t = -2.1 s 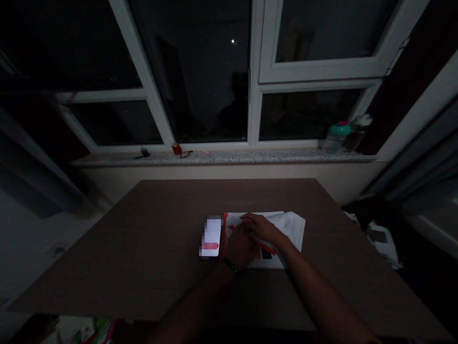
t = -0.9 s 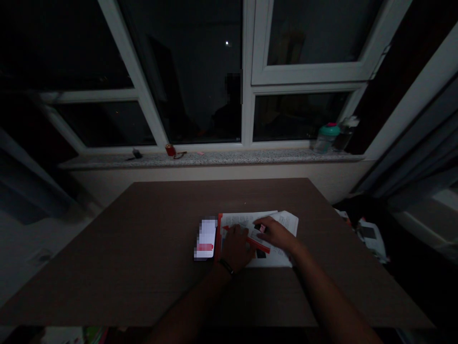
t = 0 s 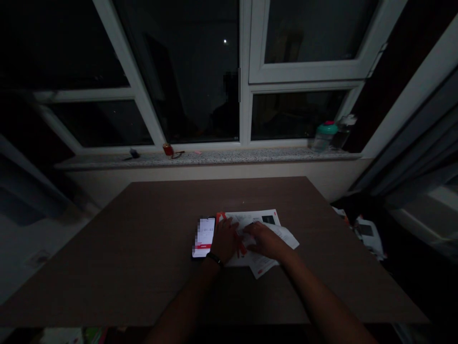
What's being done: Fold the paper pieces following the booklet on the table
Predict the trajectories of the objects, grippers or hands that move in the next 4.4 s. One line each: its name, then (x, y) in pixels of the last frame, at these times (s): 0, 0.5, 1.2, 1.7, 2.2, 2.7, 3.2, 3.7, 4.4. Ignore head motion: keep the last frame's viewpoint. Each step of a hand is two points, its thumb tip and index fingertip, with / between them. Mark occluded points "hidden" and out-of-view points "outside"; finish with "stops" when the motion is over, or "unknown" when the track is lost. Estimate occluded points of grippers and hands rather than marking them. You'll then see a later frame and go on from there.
left hand: (240, 236)/(239, 224) (242, 241)/(241, 224) (244, 246)/(241, 224) (245, 246)/(241, 224) (245, 245)/(241, 224) (245, 246)/(241, 224) (245, 245)/(241, 224) (241, 240)/(241, 224) (244, 245)/(242, 224)
right hand: (250, 249)/(243, 233) (249, 246)/(242, 231) (247, 251)/(243, 231) (249, 257)/(242, 236) (249, 256)/(240, 243) stops

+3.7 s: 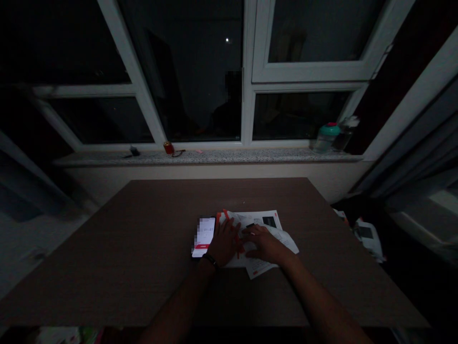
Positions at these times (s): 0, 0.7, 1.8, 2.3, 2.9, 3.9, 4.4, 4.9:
small red and white eraser-like block: hidden hidden hidden hidden (246, 223) (259, 226) (257, 226) (262, 229)
right hand: (248, 257)/(240, 243) (247, 255)/(240, 242) (249, 231)/(243, 226) (260, 232)/(255, 228) (241, 225)/(240, 221) (254, 227)/(255, 223) (258, 228)/(254, 222) (257, 230)/(255, 230)

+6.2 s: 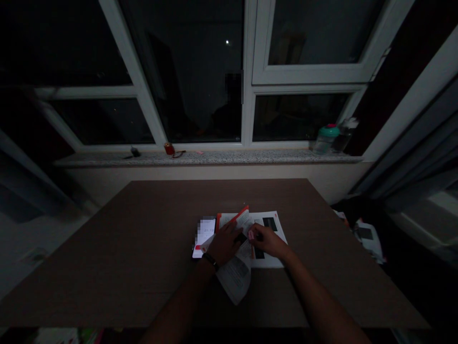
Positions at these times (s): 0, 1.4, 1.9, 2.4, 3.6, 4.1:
loose printed paper sheet with red edge: (232, 256) (229, 260) (228, 260) (229, 262) (222, 267) (221, 265)
small red and white eraser-like block: (255, 235) (254, 232) (256, 222) (255, 230) (253, 226) (261, 218)
left hand: (239, 242)/(244, 229) (240, 248)/(246, 237) (241, 250)/(245, 238) (244, 245)/(244, 241) (244, 250)/(249, 244) (241, 252)/(250, 244)
right hand: (252, 242)/(250, 238) (255, 237)/(249, 231) (256, 226)/(253, 218) (256, 235)/(253, 232) (253, 230)/(254, 231) (260, 221)/(260, 223)

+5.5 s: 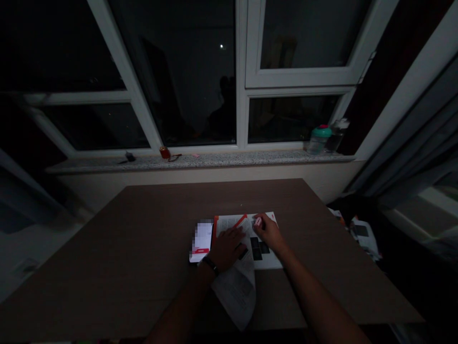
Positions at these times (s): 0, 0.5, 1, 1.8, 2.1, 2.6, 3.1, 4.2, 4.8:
loose printed paper sheet with red edge: (233, 268) (258, 260) (260, 258) (241, 257) (235, 253) (234, 252) (234, 249) (232, 242) (232, 237)
small red and white eraser-like block: (258, 222) (255, 230) (258, 233) (249, 237) (252, 228) (251, 239) (252, 233) (252, 237) (251, 229)
left hand: (244, 246)/(247, 235) (243, 241)/(243, 232) (232, 241)/(240, 234) (239, 241)/(241, 229) (239, 241)/(243, 227) (242, 243)/(241, 226) (244, 243)/(246, 232) stops
right hand: (256, 227)/(254, 219) (254, 236)/(248, 228) (257, 240)/(251, 232) (249, 244)/(243, 237) (253, 233)/(251, 223) (253, 247)/(253, 239) (252, 240)/(253, 233) (254, 246)/(254, 238) (251, 235)/(252, 229)

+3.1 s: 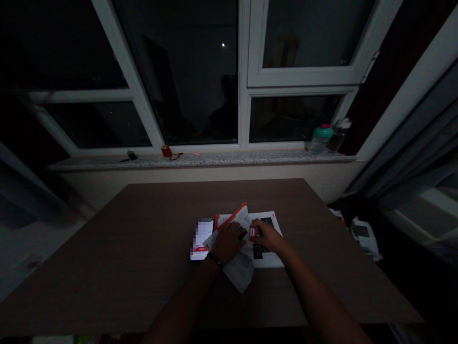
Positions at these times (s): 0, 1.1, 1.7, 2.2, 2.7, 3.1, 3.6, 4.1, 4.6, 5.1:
loose printed paper sheet with red edge: (234, 247) (233, 240) (232, 236) (232, 236) (229, 233) (230, 233) (231, 233) (238, 234) (246, 231) (245, 232)
small red and white eraser-like block: (253, 232) (253, 236) (251, 227) (252, 238) (250, 233) (251, 238) (250, 237) (251, 232) (262, 223) (254, 231)
left hand: (244, 242)/(246, 231) (246, 245)/(248, 229) (244, 244)/(247, 229) (244, 247)/(246, 229) (244, 245)/(245, 228) (244, 245)/(245, 228) (244, 244)/(243, 227) (236, 237)/(243, 227) (226, 234)/(234, 224) (227, 233)/(235, 229)
right hand: (252, 239)/(254, 232) (254, 244)/(254, 237) (251, 234)/(253, 228) (254, 245)/(254, 238) (251, 241)/(251, 234) (253, 246)/(253, 238) (251, 245)/(251, 237) (251, 239)/(250, 232) (262, 228)/(261, 224) (254, 236)/(252, 230)

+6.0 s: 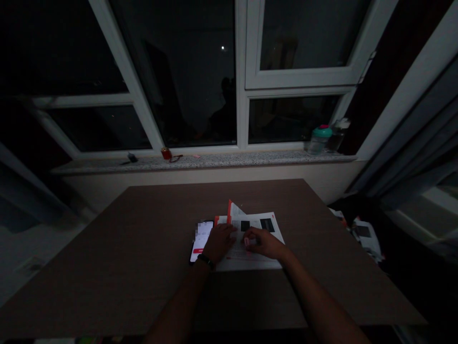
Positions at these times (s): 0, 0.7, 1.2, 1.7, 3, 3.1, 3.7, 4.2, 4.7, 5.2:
loose printed paper sheet with red edge: (243, 238) (232, 239) (230, 238) (230, 238) (229, 241) (229, 242) (229, 242) (229, 244) (229, 243) (228, 249)
small red and white eraser-like block: (247, 242) (246, 238) (251, 231) (250, 230) (252, 229) (250, 232) (251, 228) (249, 236) (250, 233) (249, 238)
left hand: (233, 238)/(237, 230) (238, 241)/(237, 229) (241, 249)/(243, 231) (244, 257)/(243, 232) (243, 252)/(244, 233) stops
right hand: (248, 248)/(245, 241) (247, 245)/(245, 236) (250, 236)/(251, 229) (249, 236)/(250, 230) (251, 234)/(252, 228) (250, 239)/(250, 232) (252, 233)/(251, 225) (250, 239)/(250, 237) (251, 234)/(252, 235) (249, 239)/(251, 237)

